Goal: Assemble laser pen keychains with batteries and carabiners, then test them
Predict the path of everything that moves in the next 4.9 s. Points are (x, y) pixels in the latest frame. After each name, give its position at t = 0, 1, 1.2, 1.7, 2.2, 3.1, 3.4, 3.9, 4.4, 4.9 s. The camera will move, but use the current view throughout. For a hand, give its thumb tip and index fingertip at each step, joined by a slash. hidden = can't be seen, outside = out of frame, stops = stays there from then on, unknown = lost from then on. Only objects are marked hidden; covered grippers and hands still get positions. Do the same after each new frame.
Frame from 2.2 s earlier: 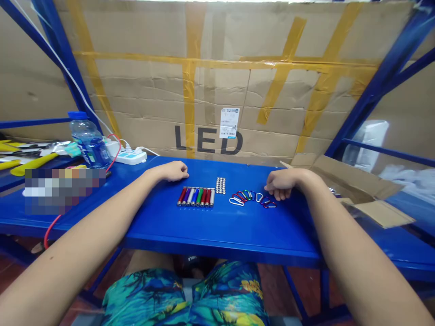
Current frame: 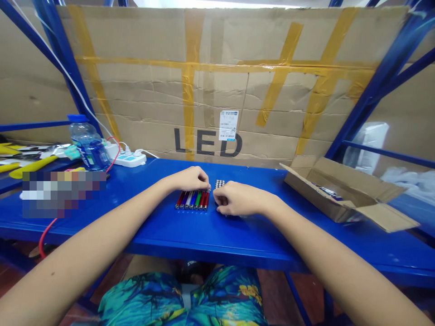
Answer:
silver laser pen: hidden (219, 203) (221, 200) (240, 177) (239, 179) (236, 176) (236, 173) (232, 179) stops
button cell battery: hidden hidden hidden hidden hidden hidden (221, 188) (228, 178) hidden hidden
left hand: (209, 187)/(205, 191) (210, 183)/(210, 185) (211, 187)/(210, 188) (222, 191)/(222, 195) (215, 191)/(222, 199) (217, 196)/(215, 198) (219, 191)/(217, 191) (228, 176)/(230, 177) (226, 182)/(226, 184) (220, 196)/(217, 202)
right hand: (223, 209)/(225, 208) (227, 207)/(227, 207) (230, 204)/(223, 200) (246, 183)/(241, 182) (245, 184)/(239, 184) (242, 182)/(238, 181) (240, 180)/(236, 176) (234, 185)/(228, 182) (240, 182)/(234, 180) (239, 184)/(232, 182)

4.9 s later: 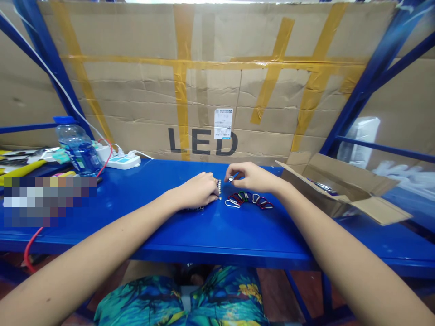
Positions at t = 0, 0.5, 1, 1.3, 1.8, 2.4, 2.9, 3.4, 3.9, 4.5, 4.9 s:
silver laser pen: (231, 178) (228, 180) (230, 178) (231, 178) (229, 179) (226, 179) (227, 180) (225, 179) (223, 184) (224, 184) (220, 166)
button cell battery: (217, 197) (224, 179) hidden hidden hidden hidden hidden hidden hidden hidden hidden
button cell battery: (220, 198) (220, 198) (220, 198) (221, 192) (223, 183) (223, 178) hidden hidden hidden hidden hidden
left hand: (216, 196)/(214, 202) (223, 179)/(226, 178) (221, 183)/(224, 183) (220, 197)/(220, 200) (220, 186)/(221, 186) (221, 178)/(224, 177) (207, 178)/(209, 181) (212, 172)/(214, 175) (219, 173)/(222, 174) (219, 170)/(222, 169) (224, 173)/(216, 166)
right hand: (235, 183)/(228, 181) (233, 185)/(227, 184) (235, 183)/(228, 182) (235, 183)/(230, 182) (234, 185)/(228, 184) (227, 186)/(226, 184) (229, 186)/(225, 184) (226, 185)/(224, 183) (220, 183)/(219, 182) (218, 172)/(218, 174) (218, 163)/(218, 163)

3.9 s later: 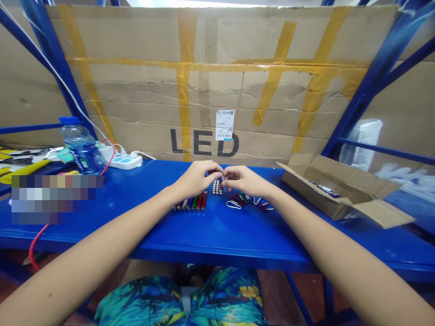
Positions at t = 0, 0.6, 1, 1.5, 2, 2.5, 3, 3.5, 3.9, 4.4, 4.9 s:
silver laser pen: (224, 185) (225, 185) (221, 167) stops
left hand: (221, 174)/(224, 175) (221, 171)/(224, 170) (226, 174)/(218, 167) (224, 174)/(223, 173) (224, 174)/(223, 174) (222, 174)/(226, 176) (222, 174)/(222, 173) (221, 173)/(223, 172) (215, 162)/(219, 160) (219, 165)/(216, 167) (220, 170)/(219, 172)
right hand: (222, 184)/(221, 183) (220, 173)/(220, 175) (220, 164)/(219, 164) (225, 164)/(229, 176) (226, 170)/(226, 172) (226, 173)/(229, 179) (222, 168)/(226, 169) (219, 172)/(223, 170) (221, 169)/(222, 167) (221, 173)/(215, 174) (223, 173)/(225, 172)

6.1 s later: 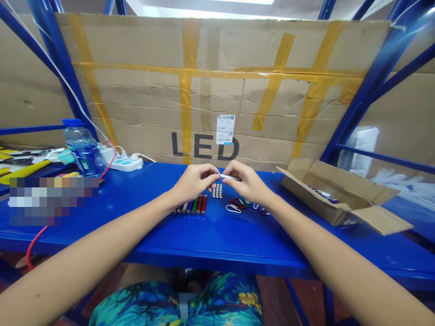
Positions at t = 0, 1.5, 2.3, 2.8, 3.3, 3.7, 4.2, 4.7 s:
silver laser pen: (223, 177) (226, 171) (204, 165) (217, 176) (218, 178) (217, 178) stops
silver carabiner: (233, 209) (233, 209) (228, 210) (229, 186) (227, 182) (225, 179) stops
left hand: (220, 177)/(221, 179) (218, 171)/(216, 172) (202, 153)/(200, 156) (227, 182)/(229, 173) (220, 178)/(221, 179) (220, 178)/(220, 180) (222, 177)/(221, 177) (221, 178)/(215, 180)
right hand: (223, 178)/(227, 178) (223, 178)/(227, 168) (233, 216)/(232, 217) (228, 182)/(228, 183) (224, 181)/(224, 186) (221, 178)/(226, 187) (227, 176)/(220, 181) (225, 178)/(223, 184)

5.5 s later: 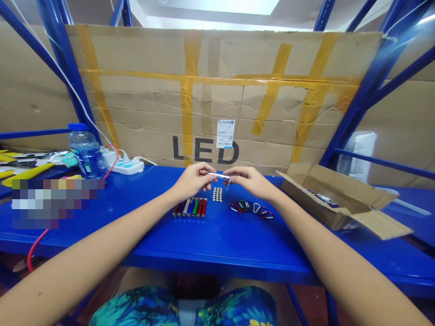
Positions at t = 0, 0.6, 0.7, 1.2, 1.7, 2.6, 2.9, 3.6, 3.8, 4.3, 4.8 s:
silver laser pen: (216, 176) (227, 176) (227, 176) (225, 178) (226, 177) (229, 175) (229, 176) (229, 175) (225, 174) (223, 180) (230, 173)
left hand: (219, 175)/(216, 174) (190, 147)/(212, 160) (189, 146)/(211, 160) (193, 149)/(213, 162) (195, 150)/(213, 164) (196, 151)/(214, 164) (196, 151)/(213, 164) (197, 150)/(213, 164) (221, 176)/(220, 173) (218, 179)/(218, 179) (216, 172)/(219, 176)
right hand: (229, 179)/(223, 178) (231, 179)/(227, 181) (231, 179)/(227, 181) (230, 179)/(225, 184) (230, 178)/(227, 184) (232, 175)/(230, 181) (231, 174)/(232, 181) (231, 175)/(230, 181) (227, 173)/(230, 184) (226, 184)/(221, 181) (234, 174)/(233, 179)

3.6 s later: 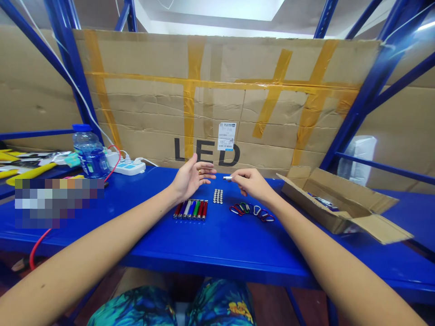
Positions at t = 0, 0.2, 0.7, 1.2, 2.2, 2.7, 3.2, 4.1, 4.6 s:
silver laser pen: (230, 177) (226, 177) (224, 182) (230, 175) (230, 183) (224, 186) (219, 187) (217, 189) hidden
left hand: (198, 153)/(214, 167) (221, 178)/(221, 175) (218, 181)/(219, 181) (216, 174)/(220, 178) (206, 189)/(220, 191) (198, 186)/(205, 191) (204, 189)/(205, 190) (204, 191)/(206, 193) (202, 192)/(204, 193)
right hand: (232, 178)/(231, 184) (228, 176)/(230, 187) (227, 186)/(222, 184) (235, 177)/(234, 182) (235, 184)/(234, 187) (227, 187)/(227, 189) (228, 188)/(225, 189) (227, 184)/(223, 185) (211, 189)/(209, 192)

